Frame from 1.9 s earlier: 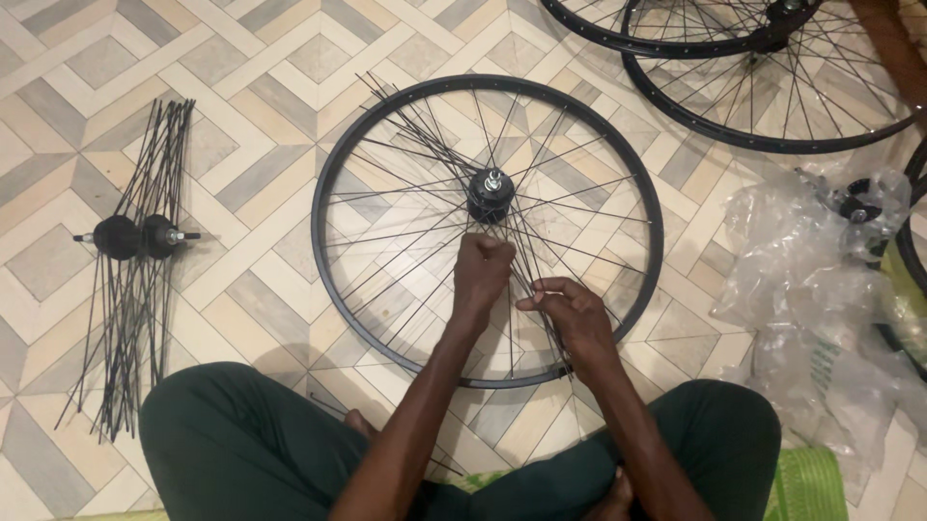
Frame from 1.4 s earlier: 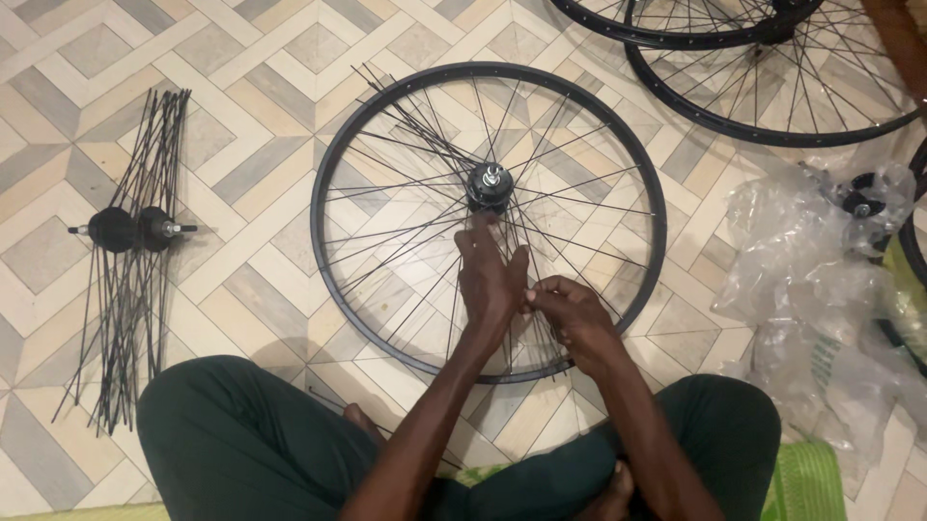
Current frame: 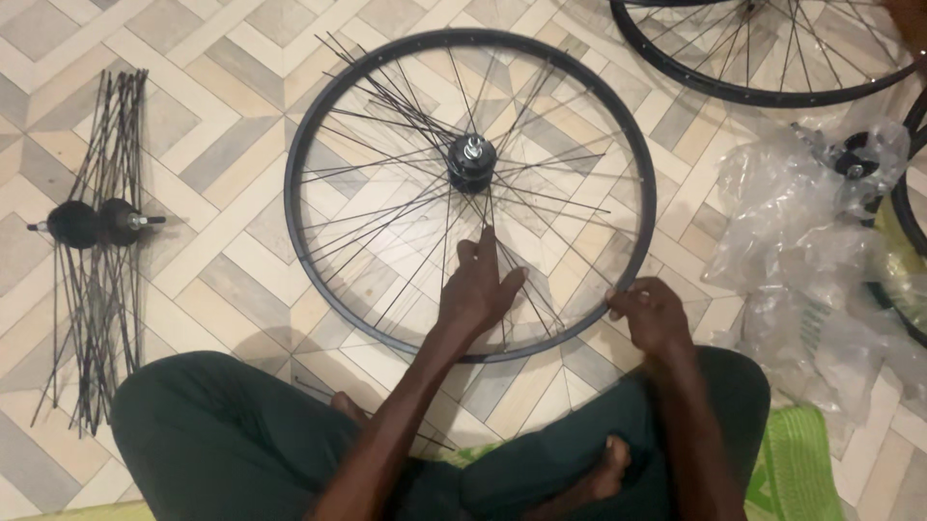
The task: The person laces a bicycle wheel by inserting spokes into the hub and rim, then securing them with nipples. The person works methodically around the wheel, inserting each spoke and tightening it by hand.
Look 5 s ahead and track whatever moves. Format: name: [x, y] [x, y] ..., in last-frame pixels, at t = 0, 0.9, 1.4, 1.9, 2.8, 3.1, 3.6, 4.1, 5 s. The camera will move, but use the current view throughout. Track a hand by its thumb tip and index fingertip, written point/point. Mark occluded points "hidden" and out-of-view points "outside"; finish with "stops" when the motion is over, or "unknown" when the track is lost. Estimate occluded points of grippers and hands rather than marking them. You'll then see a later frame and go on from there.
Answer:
partly laced black bicycle wheel: [469, 191] [451, 177] [450, 178] [452, 179] [451, 177] [452, 171] [447, 162] stops
left hand: [523, 272]/[486, 229] [552, 242]/[513, 208] [554, 239]/[514, 207] [554, 240]/[516, 208] [549, 238]/[512, 206] [564, 250]/[553, 233] [595, 260]/[601, 240] [590, 269]/[591, 243] [577, 277]/[590, 233]
right hand: [610, 294]/[618, 294] [624, 298]/[628, 298] [635, 303]/[630, 296] [605, 309]/[616, 303] [602, 305]/[607, 297] [601, 290]/[605, 285] [595, 278]/[600, 269] [583, 283]/[589, 277] [580, 289]/[587, 281]

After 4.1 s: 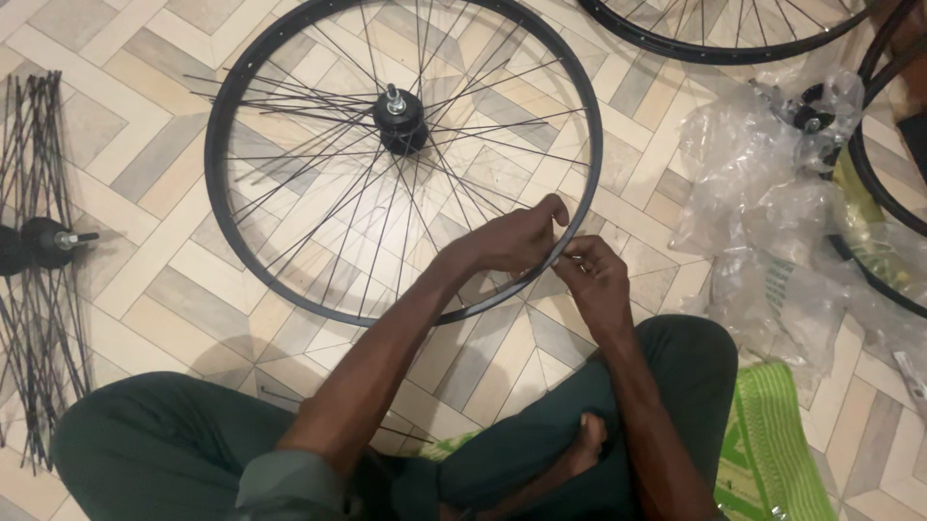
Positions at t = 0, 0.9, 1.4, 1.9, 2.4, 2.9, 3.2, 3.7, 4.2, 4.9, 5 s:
partly laced black bicycle wheel: [403, 148] [401, 150] [399, 151] [397, 150] [396, 148] [402, 161] [399, 163] stops
left hand: [561, 245]/[561, 219] [550, 254]/[560, 209] [559, 242]/[565, 208] [536, 251]/[529, 240] [535, 250]/[536, 248] [551, 239]/[544, 249] [545, 240]/[539, 247] [538, 243]/[534, 249] [543, 245]/[545, 226] [543, 240]/[549, 228] [547, 239]/[550, 227]

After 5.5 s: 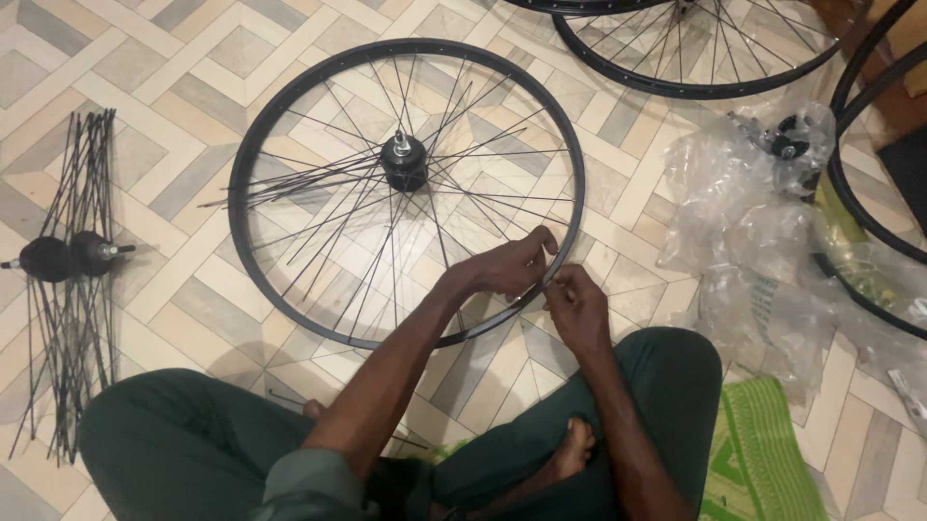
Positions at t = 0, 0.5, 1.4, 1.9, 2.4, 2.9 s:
left hand: [544, 267]/[550, 250] [541, 256]/[542, 240] [545, 268]/[545, 238] [486, 221]/[495, 195] [351, 186]/[350, 172] [398, 194]/[381, 173]
right hand: [548, 285]/[551, 279] [541, 297]/[544, 271] [538, 289]/[545, 280] [568, 292]/[567, 279] [582, 294]/[574, 276] [553, 292]/[554, 294]

